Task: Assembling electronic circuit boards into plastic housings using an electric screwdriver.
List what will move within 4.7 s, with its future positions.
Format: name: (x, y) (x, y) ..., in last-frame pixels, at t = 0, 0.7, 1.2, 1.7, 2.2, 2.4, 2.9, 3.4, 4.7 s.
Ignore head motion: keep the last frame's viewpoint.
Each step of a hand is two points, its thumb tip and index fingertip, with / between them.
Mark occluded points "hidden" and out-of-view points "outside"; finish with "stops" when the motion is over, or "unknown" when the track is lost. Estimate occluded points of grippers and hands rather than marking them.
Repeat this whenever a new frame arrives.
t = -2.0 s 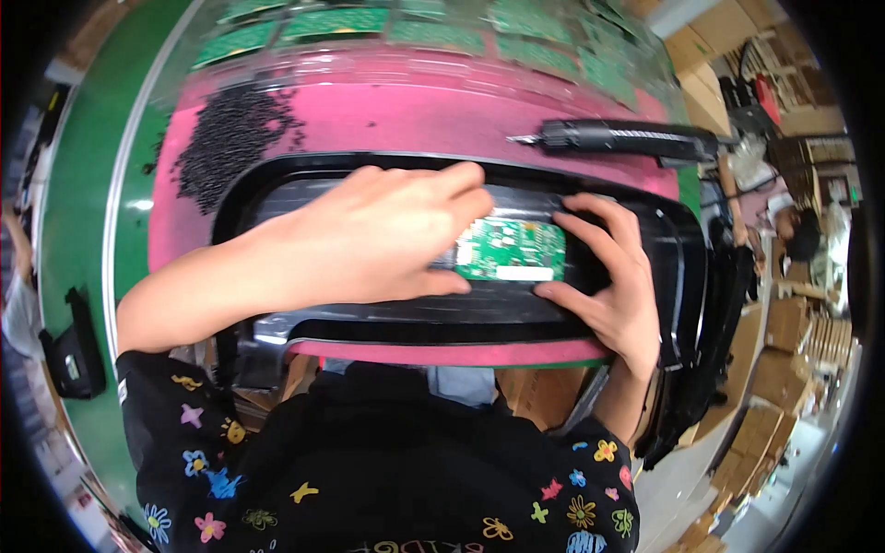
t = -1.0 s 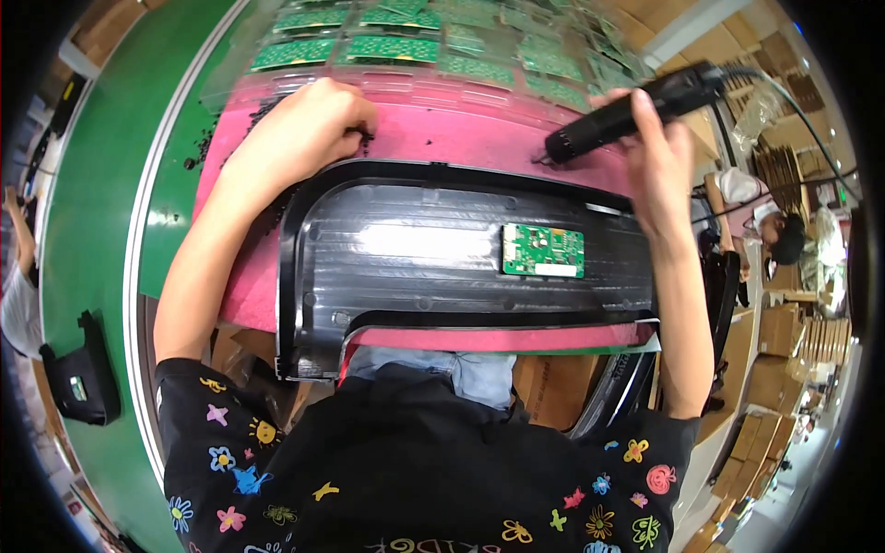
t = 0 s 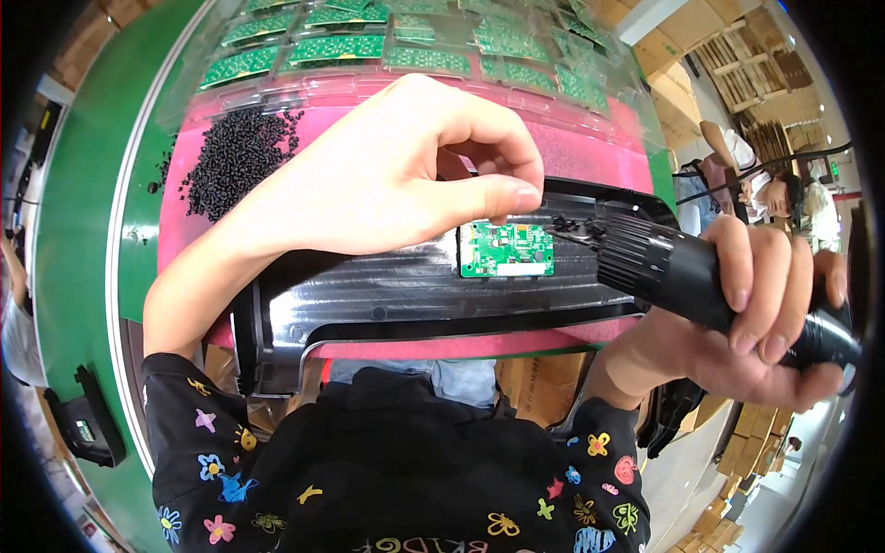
black electric screwdriver: (712, 283) (700, 302) (691, 236) (677, 211) (660, 260) (659, 276) (655, 285) (629, 228) (648, 269)
left hand: (515, 211)/(516, 194) (499, 257)/(511, 231) (470, 273)/(472, 245) (435, 273)/(460, 246) (468, 253)/(469, 232) (494, 257)/(498, 226) (519, 267)/(507, 271) (482, 150)/(475, 144) (488, 232)/(492, 205)
right hand: (823, 390)/(832, 293) (798, 425)/(819, 337) (749, 239)/(707, 164) (710, 199)/(659, 161) (787, 297)/(750, 213) (799, 364)/(787, 266) (797, 383)/(794, 285) (754, 285)/(673, 161) (801, 370)/(784, 244)

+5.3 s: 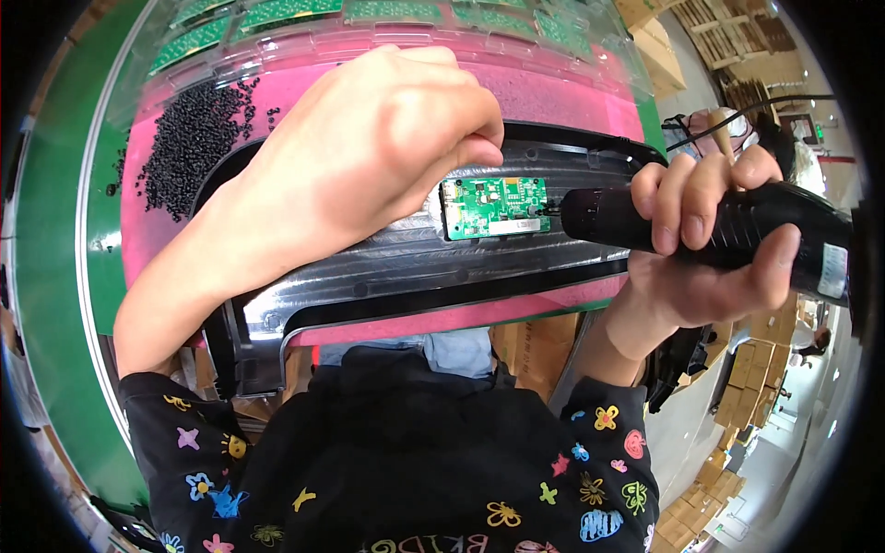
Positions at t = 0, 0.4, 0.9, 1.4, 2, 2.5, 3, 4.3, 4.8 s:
black electric screwdriver: (705, 228) (688, 251) (704, 227) (696, 202) (706, 267) (690, 259) (669, 238) (581, 78) (581, 78)
black plastic housing: (422, 242) (422, 242) (422, 242) (422, 242) (422, 242) (422, 242) (422, 242) (436, 222) outside
green circuit board: (495, 207) (495, 207) (495, 207) (495, 207) (495, 207) (495, 207) (495, 207) (497, 205) (153, 86)
left hand: (478, 161)/(479, 135) (476, 204)/(483, 183) (461, 171)/(470, 155) unknown
right hand: (804, 258)/(756, 166) (816, 332)/(796, 222) (766, 234)/(714, 164) (734, 193)/(685, 131) (832, 366)/(833, 269) (815, 377)/(815, 261) (794, 329)/(748, 190) (690, 132)/(668, 98) (722, 274)/(738, 278)

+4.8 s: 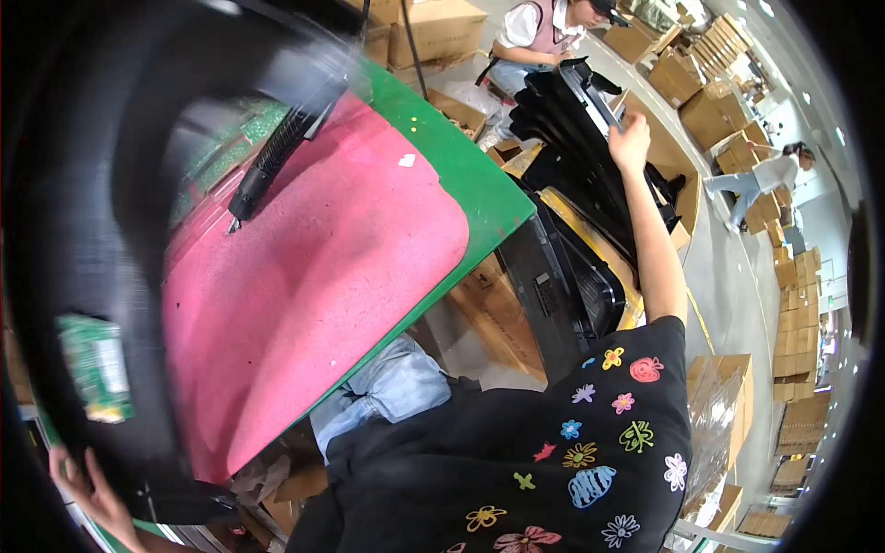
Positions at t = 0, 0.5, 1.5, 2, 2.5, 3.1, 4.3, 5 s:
black plastic housing: (104, 249) (94, 384) outside stops
green circuit board: (97, 368) (113, 469) outside stops
black plastic housing: (608, 124) (625, 137) (570, 204) (367, 210) (297, 357) (296, 347) stops
green circuit board: hidden hidden hidden hidden hidden hidden (77, 257) (228, 293)
right hand: (612, 125)/(630, 113) (624, 159)/(635, 153) (750, 134)/(737, 134) unknown

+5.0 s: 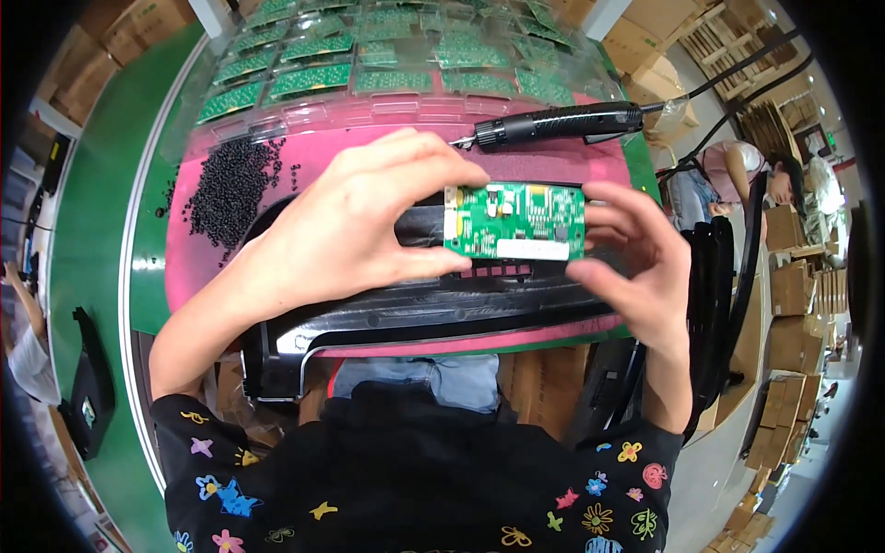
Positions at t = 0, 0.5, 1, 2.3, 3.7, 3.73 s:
black electric screwdriver: (556, 124) (556, 124) (556, 124) (622, 135) (643, 308) (644, 311)
green circuit board: (514, 221) (494, 258) (492, 250) (502, 249) stops
left hand: (450, 260)/(484, 177) (444, 297)/(462, 235) (442, 295)/(463, 229) (475, 243)/(481, 172) (471, 279)/(475, 250) (471, 280)/(475, 252)
right hand: (570, 268)/(588, 186) (538, 293)/(542, 236) (539, 287)/(541, 233) (743, 97)/(687, 47) (753, 466)/(796, 315) (748, 469)/(794, 317)

